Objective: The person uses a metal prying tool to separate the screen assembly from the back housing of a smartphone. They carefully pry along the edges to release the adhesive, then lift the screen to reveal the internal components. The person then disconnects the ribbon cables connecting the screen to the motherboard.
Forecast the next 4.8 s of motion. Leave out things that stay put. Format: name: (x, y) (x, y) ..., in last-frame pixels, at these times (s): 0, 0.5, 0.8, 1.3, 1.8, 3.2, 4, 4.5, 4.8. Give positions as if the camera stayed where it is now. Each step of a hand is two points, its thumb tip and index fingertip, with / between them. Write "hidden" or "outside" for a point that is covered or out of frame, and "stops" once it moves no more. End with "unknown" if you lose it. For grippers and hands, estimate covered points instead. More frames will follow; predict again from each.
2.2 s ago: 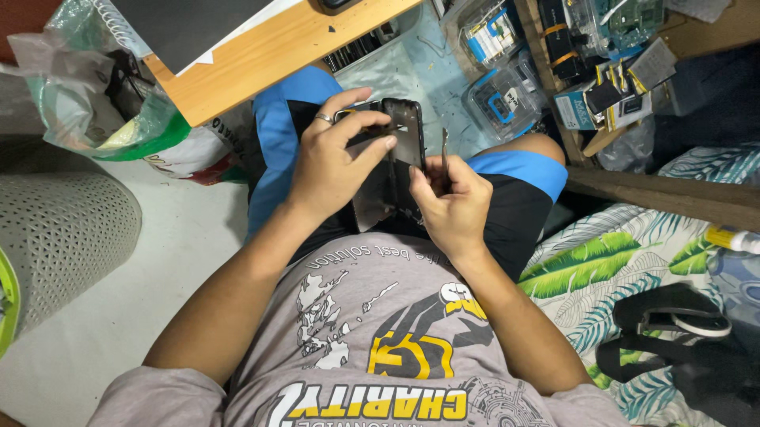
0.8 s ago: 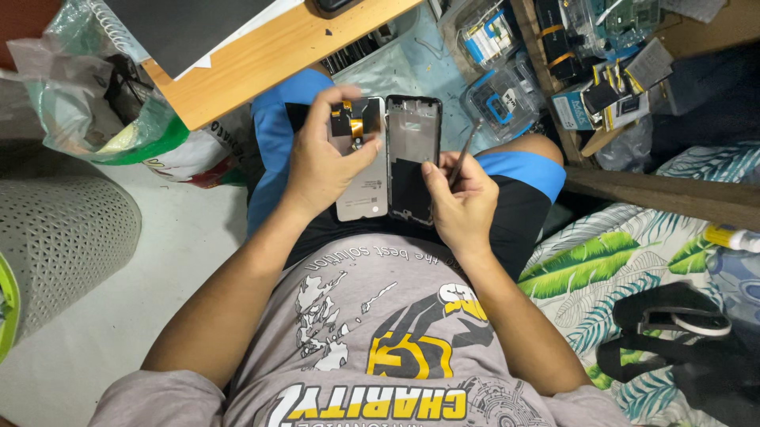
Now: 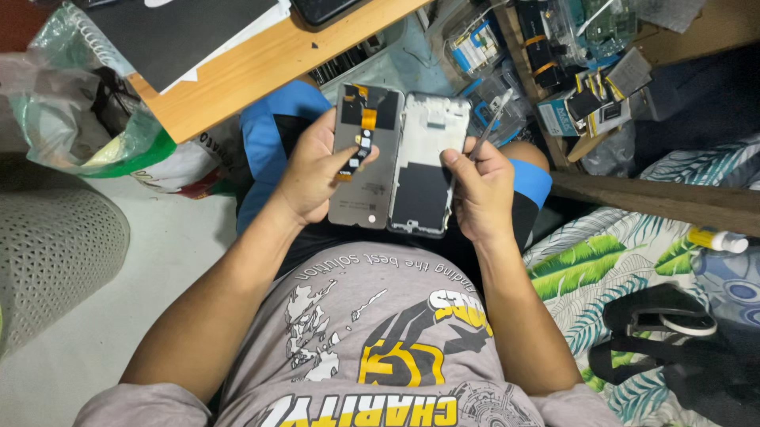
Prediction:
phone screen assembly with ribbon cable: (365, 157) (383, 176) (381, 173) (364, 163) (362, 161) (382, 166) (421, 67) (381, 81) hidden
phone housing frame: (427, 165) (441, 187) (439, 187) (447, 180) (464, 157) (398, 105) (388, 144) stops
thin metal pry spudger: (490, 123) (508, 111) (510, 113) (525, 116) (549, 102) (477, 136) (469, 75) (460, 79) (455, 82)
left hand: (374, 149)/(376, 115) (393, 167)/(399, 135) (390, 163)/(396, 131) (373, 155)/(375, 123) (373, 151)/(373, 116) (373, 147)/(383, 141) (384, 137)/(388, 149) (399, 144)/(392, 146) (398, 144)/(391, 146)
right hand: (449, 151)/(448, 148) (465, 137)/(459, 131) (465, 135)/(460, 128) (480, 130)/(473, 119) (504, 113)/(498, 102) (440, 133)/(445, 139) (445, 90)/(448, 95) (396, 70)/(396, 73) (392, 38)/(397, 33)

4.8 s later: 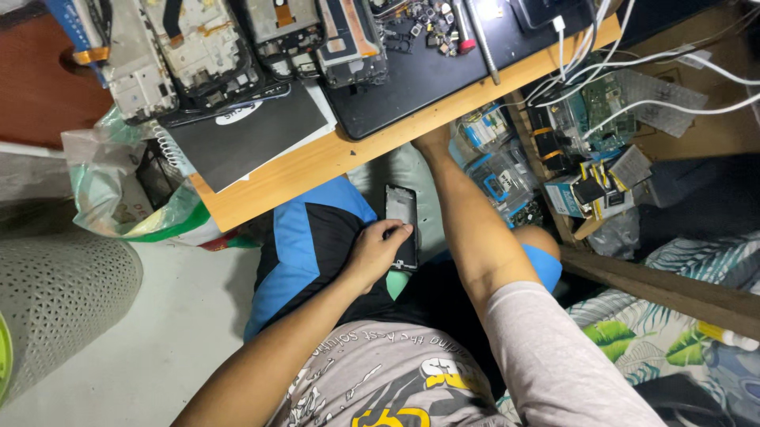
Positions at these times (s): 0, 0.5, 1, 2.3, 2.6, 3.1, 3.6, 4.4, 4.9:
phone housing frame: (401, 223) (405, 219) (430, 237) (432, 245) (433, 243) (429, 244) (441, 207) (438, 210) (450, 204)
thin metal pry spudger: (466, 170) (458, 171) (474, 241) (489, 241) (494, 241) (490, 247) (495, 225) (494, 223) (511, 217)
left hand: (409, 227)/(402, 224) (393, 235)/(404, 223) (404, 256)/(411, 215) (407, 250)/(398, 249) (412, 257)/(405, 257) (394, 221)/(371, 218) (439, 295)/(437, 275) (445, 290)/(444, 282) (432, 287)/(431, 285)
right hand: (410, 117)/(414, 113) (442, 188)/(440, 186) (445, 260)/(443, 258) (448, 261)/(448, 258) (449, 258)/(448, 253) (448, 264)/(447, 259) (454, 241)/(453, 242) (452, 241)/(450, 241) (467, 232)/(466, 233)

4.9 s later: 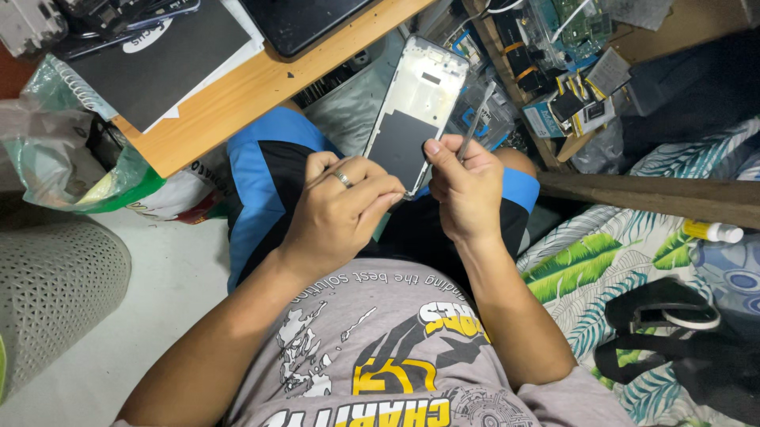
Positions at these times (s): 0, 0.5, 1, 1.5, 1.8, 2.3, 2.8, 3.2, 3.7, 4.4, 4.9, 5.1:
phone housing frame: (412, 116) (403, 130) (407, 129) (394, 137) (380, 149) (382, 185) (353, 94) (373, 85) (386, 107) (382, 117) (389, 124) (390, 126)
thin metal pry spudger: (476, 120) (461, 133) (463, 123) (451, 139) (436, 145) (432, 133) (446, 116) (460, 117) (449, 119) (413, 131) stops
left hand: (398, 194)/(396, 191) (370, 171)/(371, 167) (18, 123)/(28, 118) (101, 151)/(102, 155) (34, 160)/(5, 127) (335, 178)/(353, 160) (351, 129)/(364, 131) (367, 154)/(377, 136) (371, 181)/(376, 141) (392, 197)/(374, 134) (401, 206)/(384, 142) (403, 211)/(384, 144)
right hand: (433, 144)/(433, 146) (418, 158)/(419, 156) (424, 154)/(423, 156) (416, 159)/(417, 163) (404, 166)/(399, 166) (420, 171)/(414, 176) (421, 146)/(409, 148) (424, 148)/(414, 144) (414, 141)/(410, 142) (393, 151)/(383, 157) stops

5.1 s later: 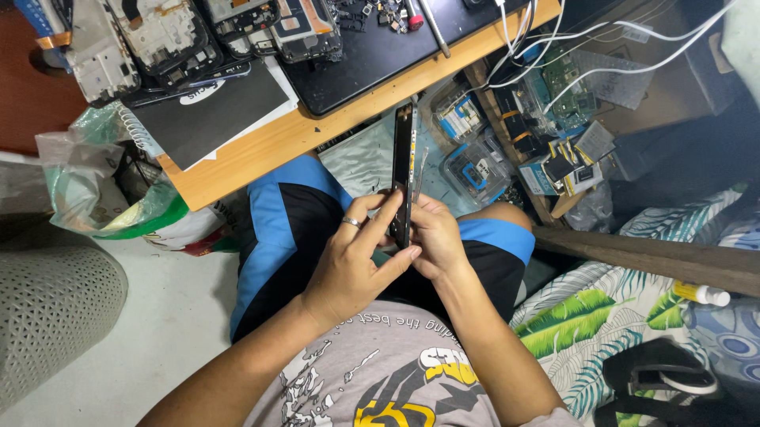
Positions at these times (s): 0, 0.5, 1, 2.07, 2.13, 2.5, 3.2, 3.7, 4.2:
phone housing frame: (404, 173) (406, 180) (385, 178) (401, 212) (402, 209) (388, 200) (383, 179) (384, 169) (391, 192)
thin metal pry spudger: (420, 176) (428, 178) (436, 180) (468, 200) (475, 201) (426, 204) (341, 209) (354, 204) (461, 221)
left hand: (414, 254)/(399, 191) (414, 260)/(403, 199) (382, 212)/(369, 170) (386, 215)/(391, 179) (386, 214)/(388, 173) (370, 202)/(373, 166) (337, 178)/(379, 169) (343, 168)/(381, 162) (356, 190)/(388, 181)
right hand: (402, 196)/(391, 197) (399, 202)/(383, 196) (409, 201)/(398, 197) (443, 194)/(433, 183) (448, 195)/(441, 186) (449, 193)/(442, 201) (390, 245)/(394, 240) (402, 246)/(400, 244) (399, 222)/(398, 215)

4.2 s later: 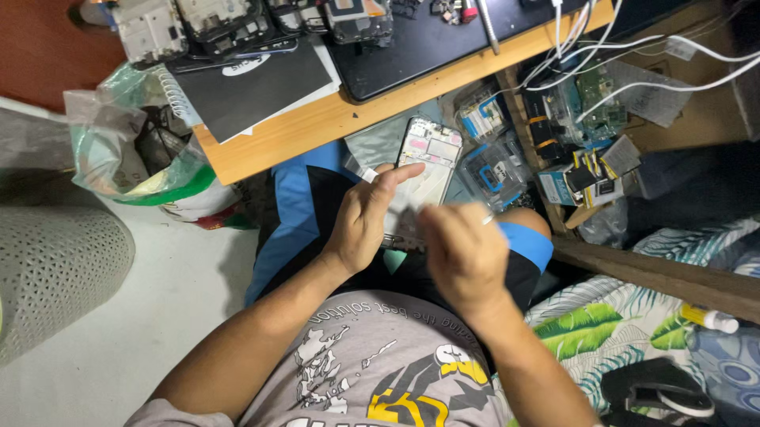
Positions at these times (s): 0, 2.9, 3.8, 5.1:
phone housing frame: (420, 184) (407, 221) (403, 219) (426, 174)
thin metal pry spudger: (484, 221) (287, 65) stops
flat metal blade tool: hidden (484, 19) (486, 19) (386, 169)
left hand: (387, 179)/(417, 173) (402, 221)/(409, 209) (398, 218)/(406, 206) (387, 161)/(410, 180)
right hand: (426, 215)/(427, 208) (522, 1)/outside (502, 50)/(504, 14) (589, 187)/(584, 186)

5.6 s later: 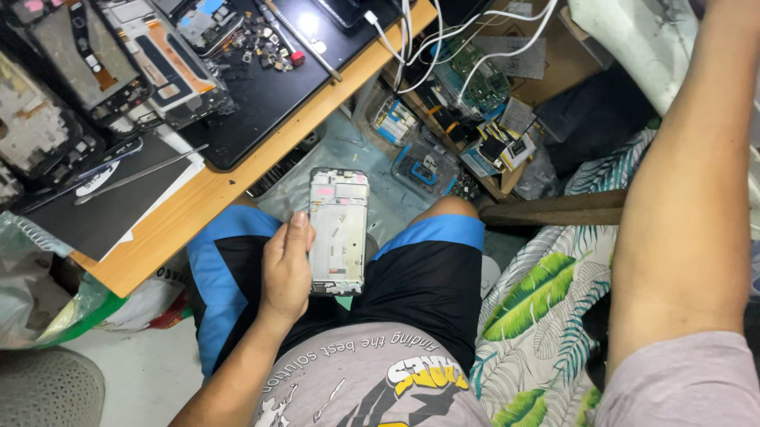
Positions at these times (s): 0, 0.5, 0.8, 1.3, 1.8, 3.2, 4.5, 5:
phone housing frame: (337, 231) (348, 221) (355, 227) (351, 223) (354, 224) (355, 226) (364, 223) (355, 210)
flat metal blade tool: (296, 213) (298, 191) (311, 208) (324, 215) (331, 221) (332, 219) (304, 201) (323, 222)
small spray bottle: hidden hidden (410, 229) (372, 228) (365, 233) (368, 235) (410, 253) (409, 245)
left hand: (296, 216)/(307, 247) (307, 211)/(321, 235) (321, 220)/(328, 245) (334, 227)/(343, 237) (343, 234)/(351, 242) (342, 233)/(353, 245) (316, 217)/(331, 235) (338, 243)/(321, 244)

